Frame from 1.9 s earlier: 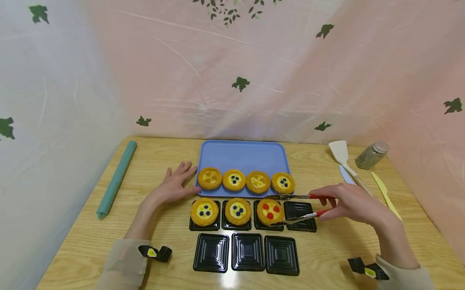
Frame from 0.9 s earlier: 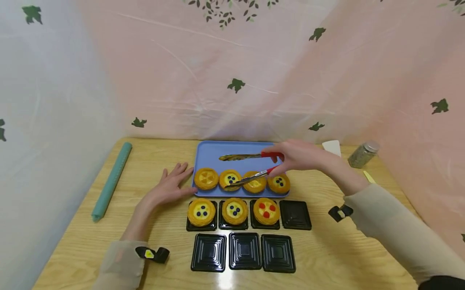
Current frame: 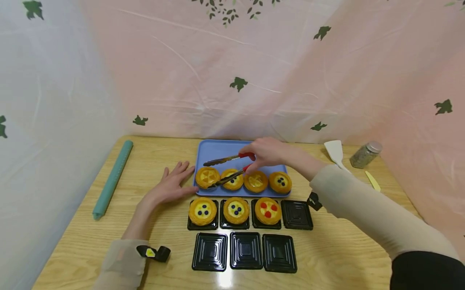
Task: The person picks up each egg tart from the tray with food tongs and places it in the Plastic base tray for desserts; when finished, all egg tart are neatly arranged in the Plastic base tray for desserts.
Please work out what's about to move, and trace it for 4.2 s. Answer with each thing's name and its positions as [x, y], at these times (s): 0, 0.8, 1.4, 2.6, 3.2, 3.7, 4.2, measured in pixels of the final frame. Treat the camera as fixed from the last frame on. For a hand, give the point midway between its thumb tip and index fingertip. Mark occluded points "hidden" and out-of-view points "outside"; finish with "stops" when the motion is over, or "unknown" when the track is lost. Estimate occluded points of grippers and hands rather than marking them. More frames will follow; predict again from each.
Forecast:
metal tongs with red handles: [235, 165] [235, 166] [235, 165] [257, 156] [317, 162] [337, 184] [338, 197]
egg tart with yellow fruit pieces: [208, 178] [208, 177] [208, 176] [226, 167] [280, 169] [299, 189] [303, 203]
right hand: [243, 167] [242, 167] [242, 166] [270, 160] [327, 169] [348, 188] [350, 201]

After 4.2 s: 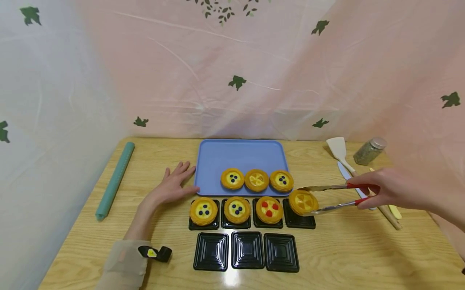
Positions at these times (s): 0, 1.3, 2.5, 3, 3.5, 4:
metal tongs with red handles: [340, 196] [337, 202] [337, 202] [340, 197] [300, 164] [266, 163]
right hand: [352, 200] [349, 204] [347, 204] [350, 198] [310, 170] [273, 166]

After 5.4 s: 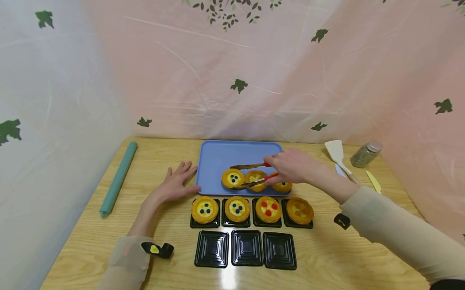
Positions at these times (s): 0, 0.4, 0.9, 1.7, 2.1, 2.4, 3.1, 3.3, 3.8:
metal tongs with red handles: [260, 173] [259, 174] [260, 173] [260, 173] [262, 168] [261, 174] [246, 222] [244, 226] [242, 230]
egg tart with blueberries: [233, 179] [233, 179] [233, 180] [233, 179] [233, 173] [228, 182] [214, 236] [213, 242] [211, 246]
right hand: [268, 177] [268, 177] [268, 178] [268, 177] [272, 173] [273, 178] [257, 220] [257, 226] [254, 229]

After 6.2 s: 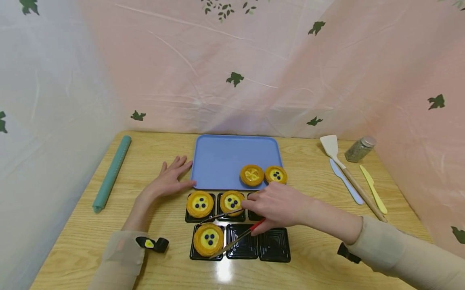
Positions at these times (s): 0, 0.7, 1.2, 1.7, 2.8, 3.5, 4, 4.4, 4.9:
metal tongs with red handles: [239, 224] [278, 183] [288, 170] [286, 170] [281, 172] [280, 172] [280, 172] [280, 172] [282, 167]
right hand: [251, 223] [285, 186] [298, 176] [295, 176] [290, 177] [290, 176] [290, 176] [289, 176] [292, 174]

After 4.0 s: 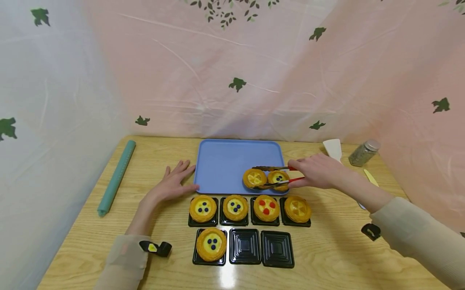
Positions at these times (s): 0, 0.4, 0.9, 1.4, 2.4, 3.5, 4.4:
metal tongs with red handles: [283, 176] [283, 176] [285, 171] [284, 177] [281, 228] [280, 232] [280, 232]
egg tart with yellow fruit pieces: [255, 179] [255, 179] [255, 174] [250, 179] [245, 237] [246, 241] [246, 241]
right hand: [292, 180] [292, 180] [295, 177] [295, 182] [294, 230] [291, 234] [291, 235]

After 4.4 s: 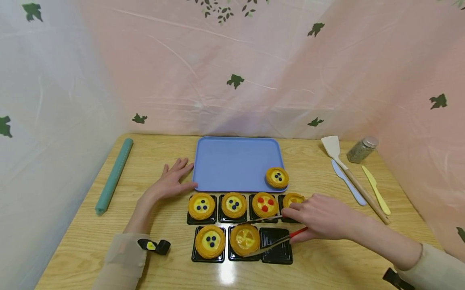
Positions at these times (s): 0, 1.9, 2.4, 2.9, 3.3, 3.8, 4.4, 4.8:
metal tongs with red handles: [278, 230] [278, 229] [278, 230] [278, 231] [284, 226] [313, 186] [320, 173] [314, 176]
right hand: [289, 232] [289, 232] [289, 232] [289, 232] [292, 228] [320, 192] [329, 180] [322, 182]

